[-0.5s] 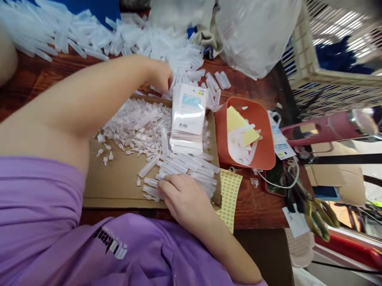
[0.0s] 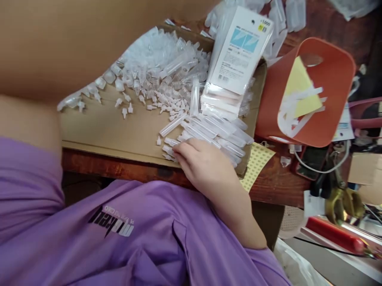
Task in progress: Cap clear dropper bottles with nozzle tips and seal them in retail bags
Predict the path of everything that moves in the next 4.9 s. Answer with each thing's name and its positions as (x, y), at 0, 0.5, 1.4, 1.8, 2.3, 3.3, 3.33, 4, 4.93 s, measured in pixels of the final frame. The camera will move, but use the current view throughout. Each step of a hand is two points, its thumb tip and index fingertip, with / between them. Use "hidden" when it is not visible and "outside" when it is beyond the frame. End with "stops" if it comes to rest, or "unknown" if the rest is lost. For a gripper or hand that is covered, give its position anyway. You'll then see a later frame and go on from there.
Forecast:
clear dropper bottle: hidden (153, 125) (129, 163) (114, 175) (112, 174) (116, 175) (117, 174) (114, 178) (94, 180)
clear dropper bottle: hidden hidden (139, 166) (123, 177) (119, 179) (122, 184) (123, 185) (119, 188) (102, 184)
white nozzle tip: hidden hidden hidden (143, 139) (124, 148) (133, 161) (134, 161) (131, 167) (87, 163)
white nozzle tip: hidden hidden hidden hidden hidden hidden hidden (119, 145) (87, 172)
right hand: (179, 152)/(178, 154) (170, 148)/(168, 141) (142, 144)/(146, 140) (146, 137)/(149, 134) (115, 152)/(126, 142) (122, 136)/(123, 130) (127, 126)/(127, 122) (116, 145)/(119, 139) (75, 168)/(91, 163)

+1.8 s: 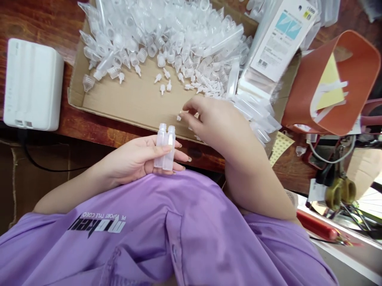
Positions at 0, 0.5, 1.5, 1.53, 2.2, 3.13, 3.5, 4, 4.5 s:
clear dropper bottle: (160, 147) (162, 144) (165, 145) (166, 145) (163, 148) (146, 148) (108, 146) (124, 145) (178, 159)
clear dropper bottle: (169, 149) (170, 149) (172, 154) (172, 155) (169, 158) (156, 152) (118, 154) (134, 152) (193, 165)
white nozzle tip: (179, 118) (183, 116) (186, 130) (187, 131) (185, 137) (140, 130) (122, 128) (146, 128) hidden
white nozzle tip: hidden hidden hidden hidden (176, 113) (149, 136) (109, 127) (129, 124) (196, 151)
clear pointed cap: hidden hidden hidden hidden hidden hidden hidden (147, 96) (161, 116)
left hand: (173, 147)/(179, 145) (180, 145)/(181, 145) (184, 150)/(182, 154) (184, 151)/(182, 154) (184, 154)/(179, 160) (165, 153)/(156, 163) (118, 149)/(137, 146) (138, 152)/(153, 148) (199, 175)/(189, 175)
right hand: (185, 115)/(184, 113) (177, 118)/(181, 112) (178, 105)/(173, 101) (178, 97)/(174, 95) (175, 113)/(177, 106) (142, 128)/(148, 129) (117, 78)/(112, 74) (134, 107)/(138, 96) (201, 157)/(205, 162)

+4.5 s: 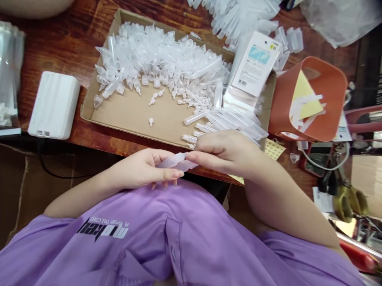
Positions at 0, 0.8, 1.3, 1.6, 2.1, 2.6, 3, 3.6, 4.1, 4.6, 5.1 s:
clear dropper bottle: (171, 162) (154, 174) (124, 156) (123, 160) (145, 160) (178, 173) (183, 173) (182, 176) (179, 177) (172, 157) (200, 148)
clear dropper bottle: (183, 167) (160, 153) (138, 160) (131, 173) (150, 176) (181, 190) (184, 192) (184, 193) (182, 195) (184, 168) (209, 161)
white nozzle tip: (186, 154) (169, 183) (130, 142) (126, 142) (152, 142) hidden hidden hidden hidden hidden hidden
clear pointed cap: (156, 125) (175, 151) (147, 148) (143, 153) (166, 158) (203, 181) (208, 185) (207, 186) (205, 187) (195, 150) (211, 137)
clear pointed cap: (97, 101) (97, 101) (97, 101) (112, 110) (151, 132) (190, 161) (194, 162) (193, 165) (186, 165) (175, 140) (204, 127)
left hand: (188, 175)/(181, 177) (145, 159)/(160, 144) (143, 162)/(145, 170) (138, 164)/(147, 168) (163, 168)/(166, 174) (201, 194)/(191, 200) (202, 191)/(199, 200) (201, 190)/(201, 201) (199, 192)/(199, 202) (191, 159)/(201, 167) (231, 157)/(232, 155)
right hand: (187, 157)/(196, 165) (164, 157)/(165, 152) (118, 106)/(123, 113) (93, 103)/(101, 110) (150, 141)/(149, 132) (188, 170)/(188, 164) (192, 168)/(187, 165) (191, 171)/(184, 169) (183, 168)/(183, 168) (244, 113)/(223, 123) (227, 173)/(197, 170)

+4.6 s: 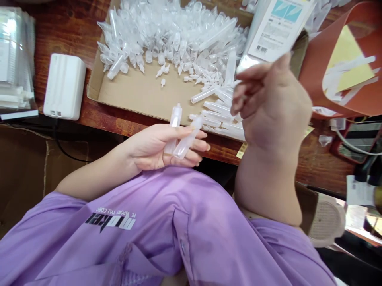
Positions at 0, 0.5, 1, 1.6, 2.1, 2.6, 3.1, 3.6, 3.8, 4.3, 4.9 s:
clear retail bag with printed card: (279, 24) (279, 24) (279, 24) (278, 9) outside (157, 65) (154, 91) (154, 100) (147, 100) (139, 101) (156, 110)
clear dropper bottle: (174, 130) (204, 118) (322, 109) (319, 115) (254, 122) (173, 137) (165, 131) (162, 133) hidden hidden hidden
clear dropper bottle: (186, 141) (214, 132) (340, 114) (335, 118) (267, 121) (182, 131) (175, 127) (171, 130) hidden hidden hidden
clear pointed cap: (198, 121) (216, 103) (375, 96) (372, 99) (278, 93) hidden hidden hidden hidden hidden hidden
clear pointed cap: (177, 111) (209, 93) (355, 89) (355, 94) (262, 94) hidden hidden hidden hidden hidden hidden
white adhesive liner strip: hidden hidden hidden hidden (239, 97) (179, 122) (157, 142) (156, 150) (154, 149) (153, 146) hidden
left hand: (194, 132)/(204, 138) (239, 124)/(241, 125) outside/(324, 89) outside outside (153, 71)/(161, 57) (155, 103)/(166, 98) (151, 107)/(161, 97) (151, 111)/(160, 102) (152, 120)/(156, 112) (154, 109)/(159, 95)
right hand: (257, 67)/(231, 87) (233, 139)/(202, 145) (311, 125)/(271, 120) (329, 122)/(282, 127) (268, 132)/(235, 140) (178, 141)/(175, 151) (173, 126)/(173, 127) (162, 144)/(160, 92) (163, 131)/(159, 92) (160, 120)/(151, 88) (182, 130)/(175, 99)

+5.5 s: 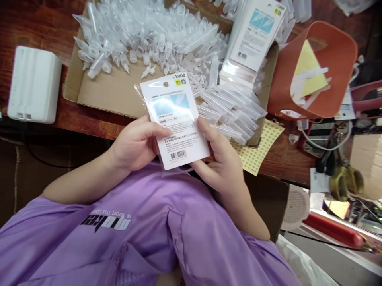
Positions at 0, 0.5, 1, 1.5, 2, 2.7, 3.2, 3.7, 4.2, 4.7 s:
clear retail bag with printed card: (175, 122) (191, 130) (180, 132) (181, 113) (178, 107) (179, 125) (175, 130) (173, 130) (167, 125) (163, 122)
white adhesive liner strip: hidden hidden (171, 180) (196, 183) (230, 187) (308, 85) hidden hidden hidden hidden
left hand: (176, 132)/(184, 105) (196, 145)/(194, 123) (173, 154)/(181, 136) (175, 139)/(186, 120) (168, 131)/(175, 121) (175, 148)/(179, 132) (173, 153)/(173, 138) (162, 154)/(171, 139) (162, 152)/(170, 146) (160, 150)/(168, 145)
right hand: (188, 155)/(196, 117) (186, 172)/(211, 141) (184, 168)/(196, 135) (167, 170)/(160, 168) (247, 193)/(254, 200) (367, 53)/(318, 83) (308, 57)/(324, 55) (199, 136)/(200, 118) (156, 175)/(156, 170) (157, 175)/(155, 176)

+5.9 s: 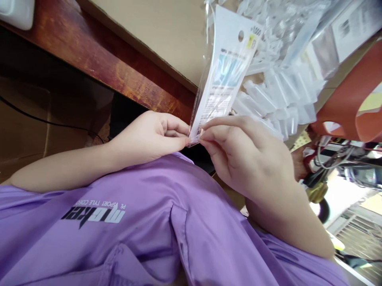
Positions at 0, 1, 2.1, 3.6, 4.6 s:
clear retail bag with printed card: (224, 73) (225, 80) (231, 82) (228, 76) (230, 88)
left hand: (195, 139)/(198, 140) (203, 130)/(196, 129) (204, 131)/(194, 130) (191, 129)/(188, 136) (193, 122)/(186, 128)
right hand: (205, 141)/(202, 139) (202, 136)/(192, 114) (201, 152)/(193, 150) (189, 123)/(190, 123) unknown

